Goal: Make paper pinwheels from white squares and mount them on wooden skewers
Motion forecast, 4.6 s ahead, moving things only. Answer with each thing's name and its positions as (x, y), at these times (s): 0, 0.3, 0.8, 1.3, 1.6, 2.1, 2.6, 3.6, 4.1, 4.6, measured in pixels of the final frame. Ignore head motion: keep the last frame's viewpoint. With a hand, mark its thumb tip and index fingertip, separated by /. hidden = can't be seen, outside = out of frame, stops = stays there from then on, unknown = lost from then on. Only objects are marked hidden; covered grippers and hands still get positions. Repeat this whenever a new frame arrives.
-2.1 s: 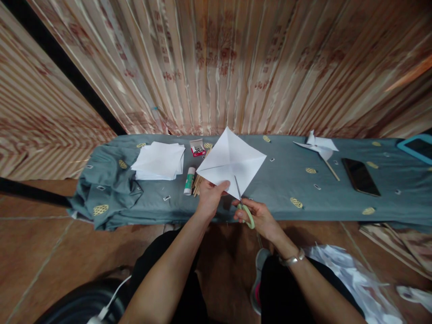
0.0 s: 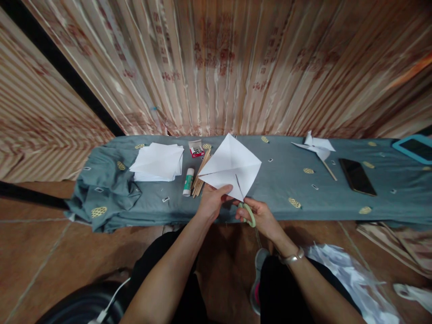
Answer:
white paper square with diagonal slits: (230, 167) (229, 167) (233, 169) (233, 167) (232, 168) (231, 166) (229, 168) (256, 189) (244, 176) (219, 160)
scissors with light green handles: (244, 205) (244, 206) (245, 205) (244, 205) (244, 205) (244, 205) (243, 207) (285, 192) (272, 183) (252, 211)
left hand: (235, 185)/(228, 178) (234, 185)/(227, 178) (236, 186)/(229, 180) (235, 186)/(229, 180) (235, 187)/(229, 181) (234, 187)/(227, 178) (233, 186)/(226, 179) (242, 194)/(247, 193) (259, 193)/(252, 186) (231, 177)/(222, 168)
right hand: (235, 212)/(235, 209) (236, 212)/(232, 209) (237, 209)/(233, 210) (236, 210)/(233, 209) (235, 211)/(233, 209) (234, 212)/(235, 211) (233, 213)/(232, 211) (272, 194)/(273, 190) (258, 185)/(261, 180) (250, 216)/(241, 213)

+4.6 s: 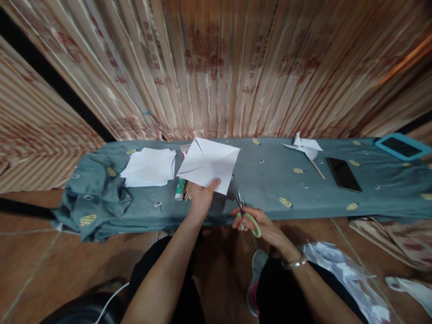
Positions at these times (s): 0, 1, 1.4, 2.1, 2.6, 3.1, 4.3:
white paper square with diagonal slits: (209, 164) (221, 167) stops
left hand: (221, 180)/(213, 171) (230, 185)/(224, 177) (230, 186)/(224, 178) stops

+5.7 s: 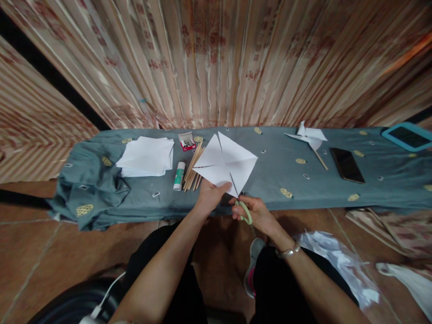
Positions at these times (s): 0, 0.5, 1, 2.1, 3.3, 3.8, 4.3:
white paper square with diagonal slits: (225, 163) (226, 165) (227, 166) (220, 171) (201, 151) (205, 153) (209, 154)
scissors with light green handles: (240, 202) (241, 201) (241, 201) (280, 181) (235, 180) (231, 200) (231, 198)
left hand: (232, 184)/(227, 179) (234, 185)/(229, 181) (234, 187)/(228, 181) (219, 190)/(216, 180) (213, 172)/(208, 168) (216, 174)/(211, 171) (219, 176)/(212, 173)
right hand: (230, 209)/(230, 207) (231, 209)/(232, 207) (232, 208)/(232, 208) (267, 186)/(264, 184) (226, 182)/(224, 184) (226, 206)/(220, 207) (227, 202)/(220, 204)

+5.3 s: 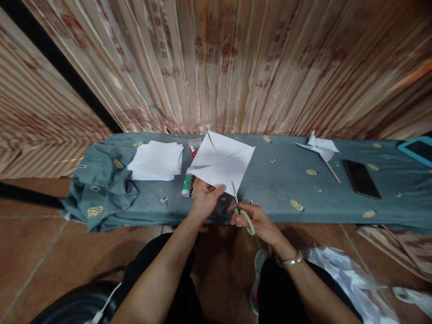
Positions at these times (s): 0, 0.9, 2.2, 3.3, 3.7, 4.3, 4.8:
white paper square with diagonal slits: (221, 162) (220, 162) (229, 166) (230, 169) (232, 171) (232, 171) (226, 169)
scissors with light green handles: (240, 210) (239, 210) (241, 208) (242, 208) (243, 207) (243, 206) (249, 216)
left hand: (228, 186)/(223, 179) (227, 186)/(222, 179) (233, 191)/(227, 183) (234, 194)/(228, 184) (236, 196)/(231, 188) (236, 196)/(232, 189) (235, 191)/(228, 185)
right hand: (233, 217)/(229, 214) (231, 219)/(229, 214) (232, 215)/(230, 212) (234, 213)/(232, 209) (234, 212)/(235, 209) (234, 211)/(236, 210) (249, 233)/(243, 221)

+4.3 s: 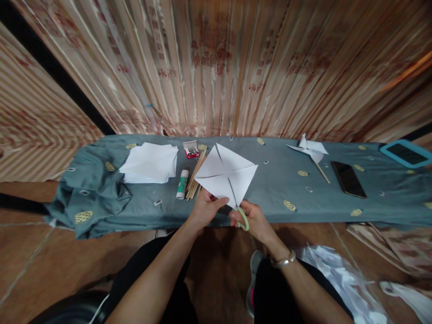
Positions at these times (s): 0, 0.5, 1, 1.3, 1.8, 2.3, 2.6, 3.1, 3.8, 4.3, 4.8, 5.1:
white paper square with diagonal slits: (226, 174) (220, 172) (234, 179) stops
scissors with light green handles: (238, 208) (245, 219) (288, 193) (277, 178) (271, 179) (276, 180) stops
green and white glue stick: (182, 185) (182, 185) (182, 185) (182, 185) (182, 185) (182, 185) (182, 185) (182, 185) (182, 185) (179, 195) (233, 155) (267, 175)
white glue stick cap: (184, 174) (184, 174) (184, 174) (184, 174) (184, 174) (184, 174) (184, 174) (184, 174) (184, 174) (200, 168) (219, 161) (254, 177)
left hand: (231, 199)/(226, 191) (230, 193)/(223, 187) (241, 195)/(234, 191) (232, 190)/(223, 177) (232, 197)/(235, 188) (236, 189)/(238, 182) (236, 191)/(237, 182) (237, 192)/(237, 181) (241, 204)/(245, 194) (244, 216)/(250, 204) (237, 212)/(241, 201) (235, 206)/(239, 194)
right hand: (228, 213)/(230, 212) (243, 235)/(238, 223) (275, 196)/(284, 191) (270, 183)/(284, 175) (270, 183)/(277, 180) (252, 171)/(255, 166) (246, 170)/(249, 163) (254, 167)/(252, 161) (202, 167)/(198, 169) (177, 186)/(173, 187) (224, 159)/(227, 160) (263, 173)/(265, 175)

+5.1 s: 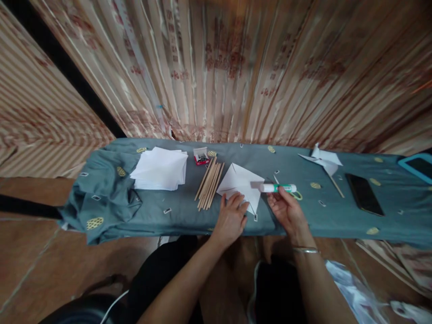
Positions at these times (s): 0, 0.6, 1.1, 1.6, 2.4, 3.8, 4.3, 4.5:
green and white glue stick: (281, 188) (284, 196) (278, 202) (277, 200) (276, 191) (259, 187) (254, 187) (254, 187)
white glue stick cap: (266, 188) (273, 196) (273, 216) (264, 212) (213, 189) (196, 187) stops
left hand: (245, 217)/(250, 205) (244, 211)/(248, 203) (245, 205)/(246, 205) (257, 213)/(252, 207) (216, 193)/(215, 186) (248, 213)/(248, 201) stops
right hand: (277, 186)/(279, 188) (286, 194)/(286, 197) (281, 202)/(272, 202) (276, 203)/(268, 199) (275, 191)/(273, 191) (250, 191)/(253, 191) (247, 192)/(250, 190) (246, 192)/(249, 190)

